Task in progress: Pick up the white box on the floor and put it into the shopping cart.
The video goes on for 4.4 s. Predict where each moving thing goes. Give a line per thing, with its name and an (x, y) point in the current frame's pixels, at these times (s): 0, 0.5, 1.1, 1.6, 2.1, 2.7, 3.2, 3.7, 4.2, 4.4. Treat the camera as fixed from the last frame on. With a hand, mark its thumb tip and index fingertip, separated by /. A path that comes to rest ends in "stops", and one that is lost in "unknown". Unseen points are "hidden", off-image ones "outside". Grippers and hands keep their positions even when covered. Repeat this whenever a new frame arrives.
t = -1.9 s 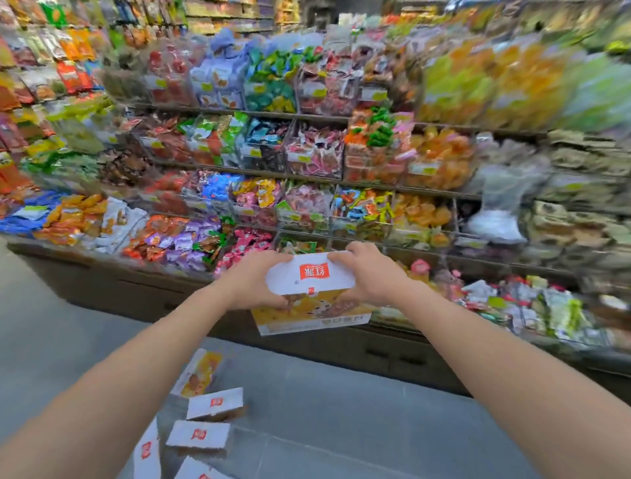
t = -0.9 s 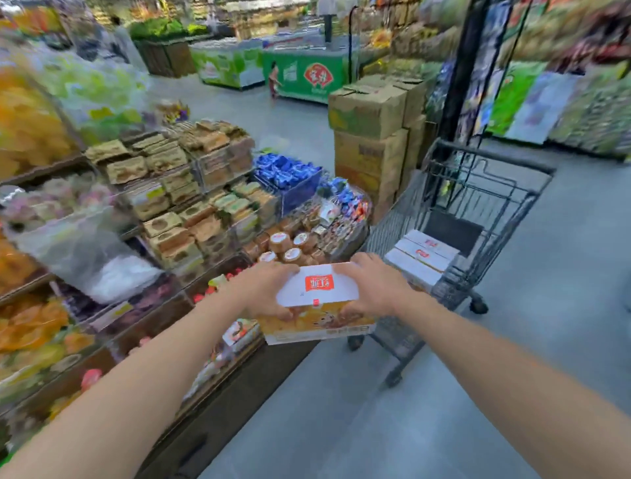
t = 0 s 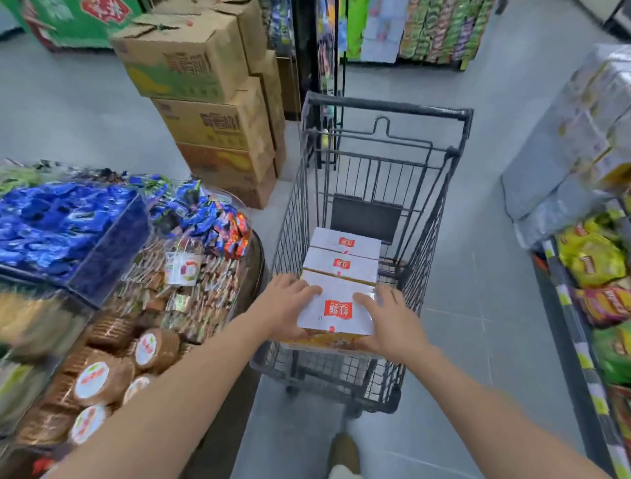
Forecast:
white and yellow snack box with red logo: (335, 312) (333, 328) (332, 315) (334, 323) stops
left hand: (315, 328)/(320, 284) (313, 327)/(322, 298) (318, 304)/(317, 273) (183, 254)/(162, 235) unknown
right hand: (352, 334)/(356, 290) (342, 337)/(352, 306) (333, 300)/(352, 283) (224, 242)/(242, 226) outside unknown

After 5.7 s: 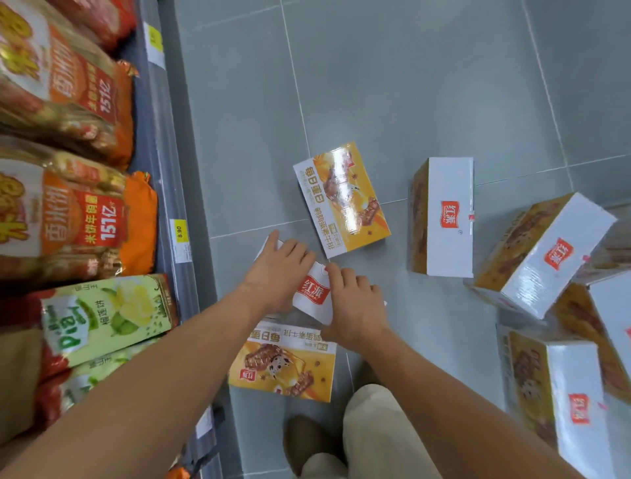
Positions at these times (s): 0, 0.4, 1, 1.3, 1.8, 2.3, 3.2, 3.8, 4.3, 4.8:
white and yellow snack box with red logo: (312, 288) (282, 165) hidden hidden hidden hidden hidden hidden hidden hidden
left hand: (299, 295)/(309, 254) (203, 281)/outside unknown
right hand: (315, 329)/(329, 265) (317, 362)/outside unknown

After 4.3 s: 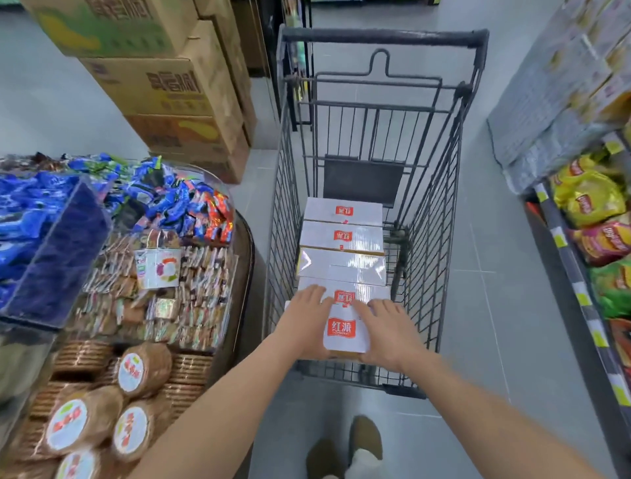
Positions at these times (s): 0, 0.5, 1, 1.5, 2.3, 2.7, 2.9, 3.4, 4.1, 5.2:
left hand: (343, 346)/(334, 297) (330, 344)/(327, 303) (334, 324)/(321, 280) (222, 278)/(185, 236) unknown
right hand: (348, 353)/(353, 294) (348, 354)/(350, 313) (342, 333)/(356, 293) (260, 261)/(274, 223) unknown

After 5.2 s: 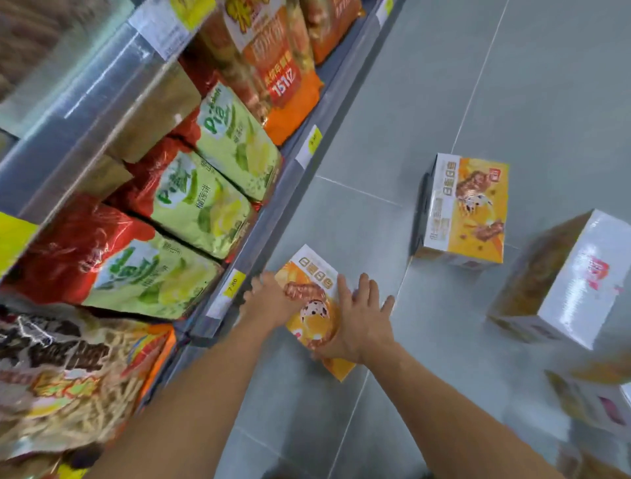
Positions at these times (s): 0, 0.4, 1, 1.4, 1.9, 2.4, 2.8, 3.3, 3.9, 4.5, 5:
white and yellow snack box with red logo: (315, 311) (315, 309) (321, 297) (344, 287) hidden hidden hidden hidden hidden hidden hidden
left hand: (309, 298)/(265, 273) (306, 286)/(279, 289) (304, 261)/(282, 264) (342, 217)/(289, 229) unknown
right hand: (308, 349)/(342, 273) (305, 355)/(333, 282) (318, 332)/(340, 269) (333, 335)/(377, 254) unknown

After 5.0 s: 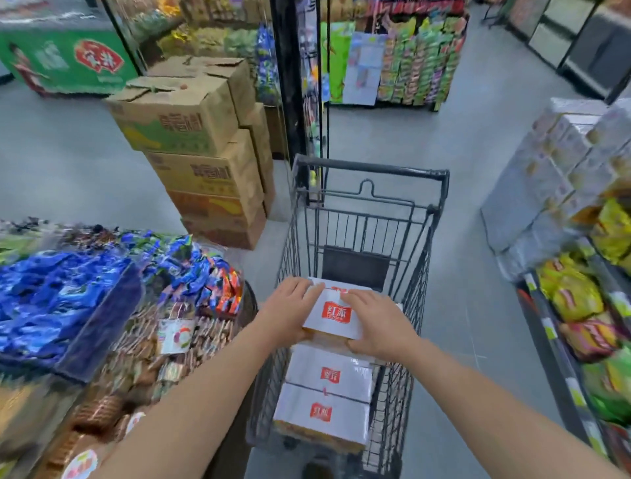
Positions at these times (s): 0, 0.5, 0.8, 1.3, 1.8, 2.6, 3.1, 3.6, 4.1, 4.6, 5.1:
white and yellow snack box with red logo: (335, 316) (343, 280) (341, 279) (344, 269) (339, 274) stops
left hand: (317, 331)/(320, 282) (331, 283)/(333, 249) (332, 279)/(333, 248) (340, 272)/(335, 240) (308, 238)/(300, 221) outside unknown
right hand: (340, 341)/(341, 292) (345, 286)/(347, 257) (346, 282)/(345, 255) (339, 266)/(348, 244) (319, 233)/(322, 220) outside unknown

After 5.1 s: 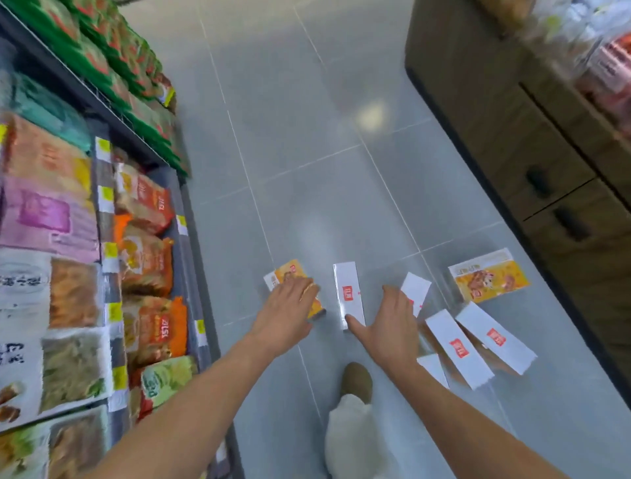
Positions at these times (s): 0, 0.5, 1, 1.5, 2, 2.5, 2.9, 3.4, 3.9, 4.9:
white and yellow snack box with red logo: (348, 294) (348, 294) (347, 293) (350, 278) (425, 257) outside hidden hidden hidden hidden
left hand: (309, 321)/(312, 288) (326, 285)/(341, 263) (347, 285)/(361, 282) (337, 280)/(359, 260) (389, 247)/(434, 215) outside unknown
right hand: (348, 315)/(384, 290) (338, 297)/(370, 286) (334, 309)/(362, 293) (347, 299)/(369, 267) (419, 301)/(466, 232) outside unknown

